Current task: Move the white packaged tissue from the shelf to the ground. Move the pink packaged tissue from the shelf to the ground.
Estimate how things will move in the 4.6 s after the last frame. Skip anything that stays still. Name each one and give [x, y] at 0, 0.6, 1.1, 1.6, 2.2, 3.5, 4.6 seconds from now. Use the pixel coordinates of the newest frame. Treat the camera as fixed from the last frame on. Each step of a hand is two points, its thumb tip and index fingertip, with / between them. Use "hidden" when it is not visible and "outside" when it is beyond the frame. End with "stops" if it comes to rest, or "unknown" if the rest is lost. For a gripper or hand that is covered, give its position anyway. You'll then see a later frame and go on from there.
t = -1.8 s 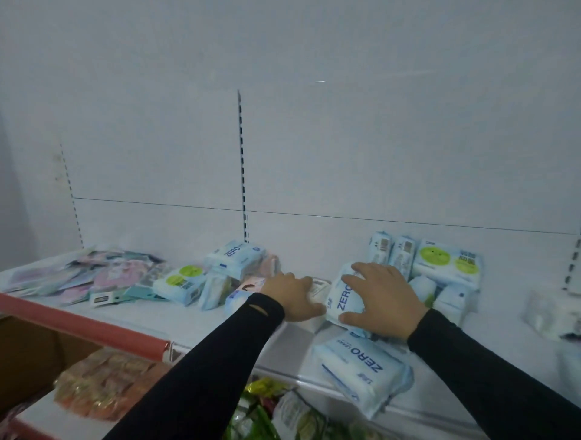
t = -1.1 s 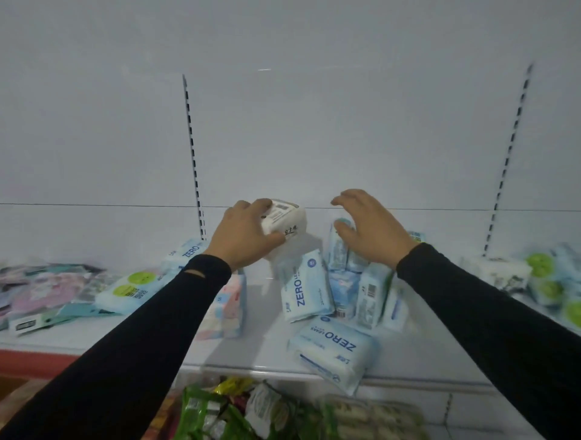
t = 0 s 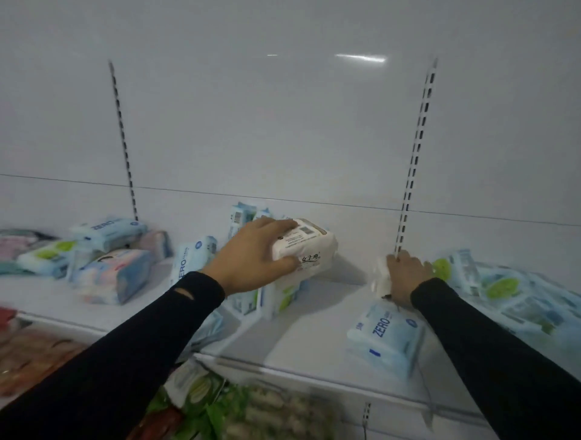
white tissue pack: [304, 249] [95, 283] hidden hidden outside hidden hidden
white tissue pack: [389, 277] [228, 219] outside outside outside hidden hidden
left hand: [297, 259]/[295, 221] [43, 316]/[57, 242] unknown
right hand: [387, 290]/[390, 261] [216, 257]/[236, 193] unknown

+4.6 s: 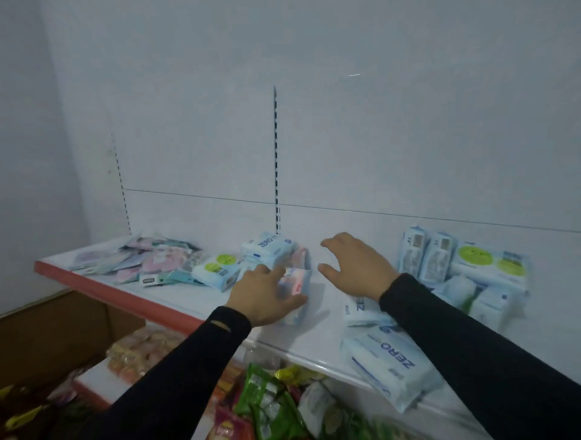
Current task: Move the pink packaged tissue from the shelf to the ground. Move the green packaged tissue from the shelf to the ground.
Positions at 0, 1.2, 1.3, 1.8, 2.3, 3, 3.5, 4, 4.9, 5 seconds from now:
pink and blue tissue pack: [293, 290] [249, 285] [248, 288] [72, 388] hidden hidden hidden hidden hidden hidden
pink and blue tissue pack: [300, 259] [318, 237] [322, 226] [207, 262] outside hidden outside hidden hidden hidden
left hand: [305, 296]/[285, 273] [246, 301]/[252, 268] [248, 301]/[253, 266] [117, 386]/[121, 323] unknown
right hand: [319, 263]/[321, 240] [327, 239]/[332, 231] [333, 230]/[341, 217] [230, 277]/[239, 231] outside unknown

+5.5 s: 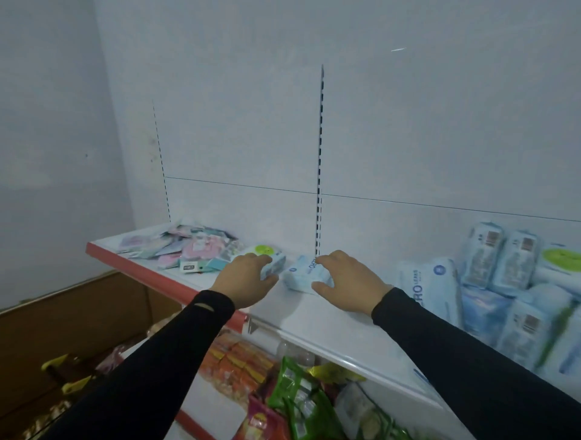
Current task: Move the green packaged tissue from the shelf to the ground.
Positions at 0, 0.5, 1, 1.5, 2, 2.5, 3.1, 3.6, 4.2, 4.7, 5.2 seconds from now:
tissue pack with green circles: [264, 259] [268, 258] [283, 233] outside hidden hidden hidden hidden hidden hidden hidden
tissue pack with green circles: [304, 275] [295, 267] [330, 224] outside hidden hidden hidden hidden hidden hidden hidden
left hand: [275, 273]/[270, 259] [270, 259]/[257, 242] [283, 232]/[276, 207] outside unknown
right hand: [314, 281]/[316, 259] [286, 281]/[295, 255] [332, 211]/[341, 191] unknown

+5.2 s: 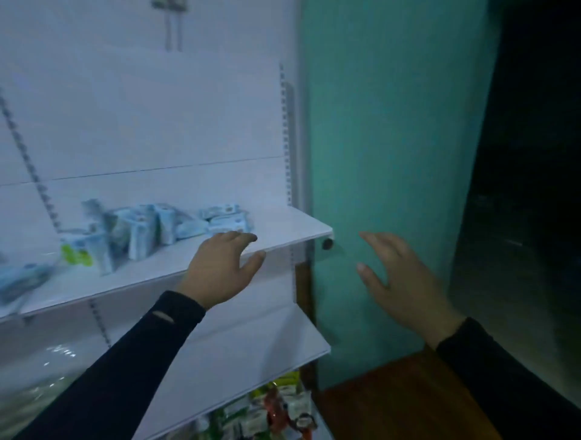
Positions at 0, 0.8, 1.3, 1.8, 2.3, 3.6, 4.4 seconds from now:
tissue pack with green circles: [191, 228] [191, 228] [194, 221] [204, 214] [330, 266] outside hidden
tissue pack with green circles: [229, 224] [201, 218] [215, 219] [239, 204] [401, 291] outside hidden
left hand: [264, 251]/[256, 239] [181, 224]/[180, 211] [188, 220]/[183, 221] [194, 196]/[192, 206] [325, 240]/[315, 251] outside [442, 361]/[429, 344]
right hand: [361, 264]/[364, 238] [211, 226]/[216, 209] [222, 228]/[222, 216] [252, 195]/[255, 204] [423, 282]/[430, 292] outside [505, 400]/[512, 370]

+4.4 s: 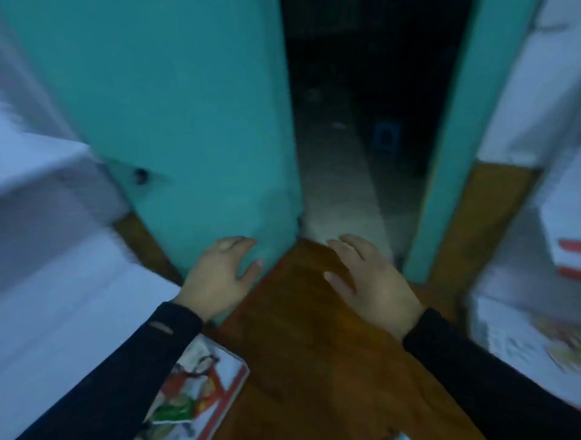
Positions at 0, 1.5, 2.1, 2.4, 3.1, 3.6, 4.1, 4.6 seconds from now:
tissue pack with green circles: hidden outside outside outside [293, 355] outside outside outside
light blue ZERO tissue pack: hidden outside outside outside [442, 380] outside outside outside
left hand: [261, 260]/[253, 245] outside outside outside [303, 378]/[320, 296] outside/[452, 415] outside [417, 404]/[416, 383]
right hand: [325, 269]/[327, 234] outside outside outside [415, 421]/[465, 347] outside outside [461, 436]/[470, 412]

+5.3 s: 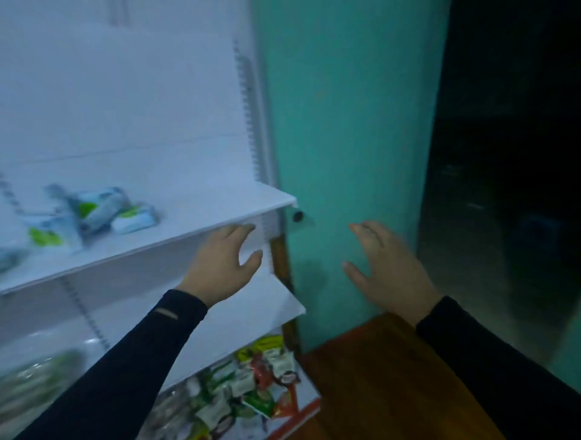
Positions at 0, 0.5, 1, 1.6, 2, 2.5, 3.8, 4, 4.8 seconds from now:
tissue pack with green circles: [53, 232] [53, 232] [53, 232] [75, 231] [85, 214] [246, 253] outside outside hidden
tissue pack with green circles: [133, 218] [133, 218] [133, 218] [135, 215] [162, 201] [319, 264] outside outside hidden
left hand: [260, 249]/[253, 225] [34, 240]/[28, 215] [44, 234]/[52, 213] [85, 244]/[72, 217] [89, 232]/[88, 201] [239, 282]/[260, 242] outside outside [392, 305]/[378, 280]
right hand: [344, 262]/[355, 230] [117, 237]/[123, 206] [93, 232]/[101, 212] [131, 228]/[139, 202] [160, 213]/[166, 190] [318, 290]/[335, 245] outside outside [460, 333]/[475, 297]

